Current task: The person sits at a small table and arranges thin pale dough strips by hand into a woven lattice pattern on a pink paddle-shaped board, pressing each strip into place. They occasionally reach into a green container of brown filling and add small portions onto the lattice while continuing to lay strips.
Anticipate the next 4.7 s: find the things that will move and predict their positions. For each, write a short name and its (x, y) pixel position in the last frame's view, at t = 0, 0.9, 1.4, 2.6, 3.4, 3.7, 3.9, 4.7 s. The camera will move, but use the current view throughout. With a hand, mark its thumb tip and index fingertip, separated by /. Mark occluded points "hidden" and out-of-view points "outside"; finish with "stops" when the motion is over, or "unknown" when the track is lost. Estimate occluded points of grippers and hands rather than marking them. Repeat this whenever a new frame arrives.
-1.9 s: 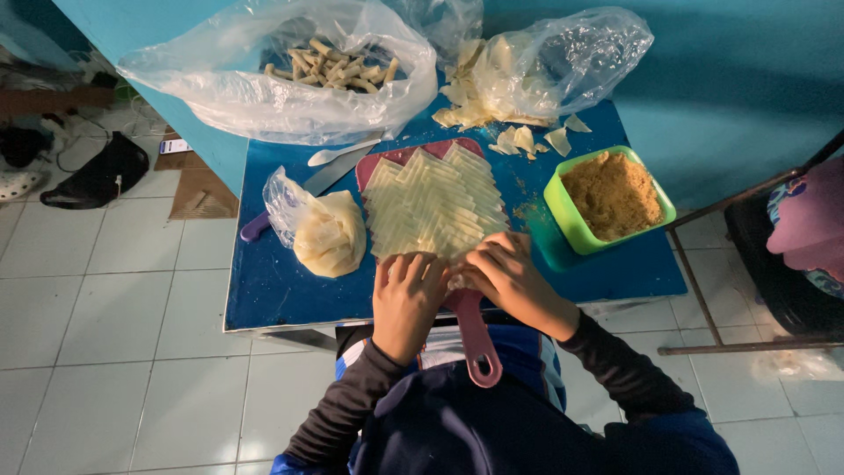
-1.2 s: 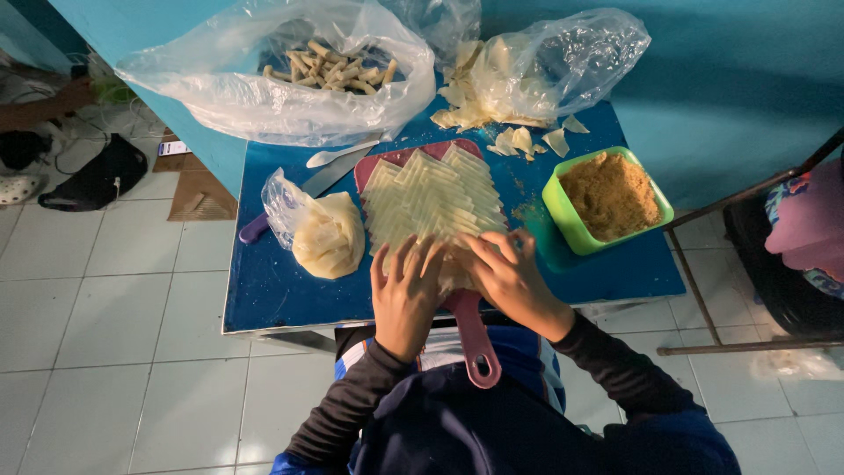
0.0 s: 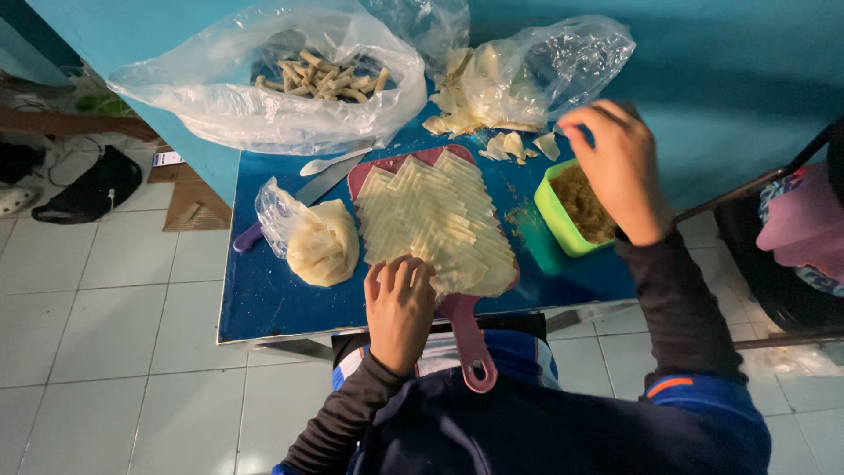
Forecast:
large translucent plastic bag of dough rolls: (287, 82) (287, 82) (287, 82) (297, 85) (324, 80) (322, 79) (313, 78) (312, 77)
right hand: (569, 130)/(570, 126) (498, 100)/(501, 101) (490, 108)/(495, 103) (424, 102)/(416, 98) (403, 114)/(373, 30) (398, 120)/(380, 48) (445, 131)/(431, 99) (580, 214)/(575, 208)

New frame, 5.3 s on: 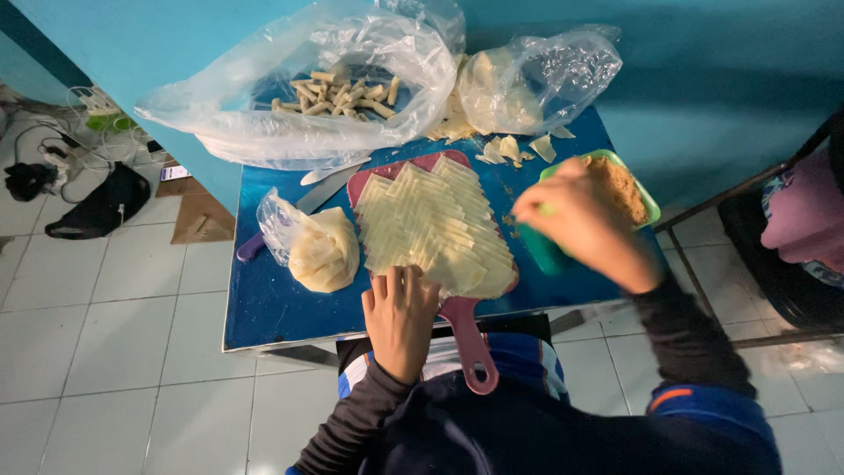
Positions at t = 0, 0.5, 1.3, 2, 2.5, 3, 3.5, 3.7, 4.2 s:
left hand: (435, 292)/(422, 275) (443, 287)/(416, 282) (430, 289)/(421, 282) (446, 282)/(442, 265) (448, 286)/(441, 265) (441, 303)/(440, 279) stops
right hand: (524, 218)/(526, 216) (457, 285)/(454, 274) (455, 281)/(456, 274) (475, 275)/(482, 265) (462, 287)/(459, 277) (465, 294)/(459, 281) (456, 288)/(461, 271) (455, 279)/(458, 268) (459, 292)/(456, 270)

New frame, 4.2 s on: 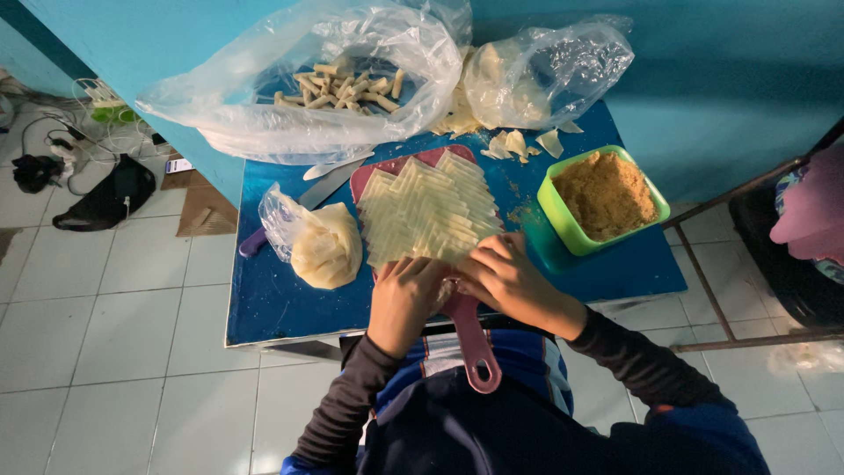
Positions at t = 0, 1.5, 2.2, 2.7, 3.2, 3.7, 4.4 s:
left hand: (451, 286)/(446, 270) (445, 281)/(441, 264) (440, 264)/(438, 244) (433, 276)/(435, 249) (440, 280)/(441, 262) (441, 274)/(437, 256) (424, 267)/(419, 252)
right hand: (463, 288)/(460, 265) (467, 278)/(465, 261) (468, 261)/(457, 246) (462, 257)/(448, 228) (477, 245)/(479, 236) (557, 157)/(567, 158) (585, 199)/(586, 198)

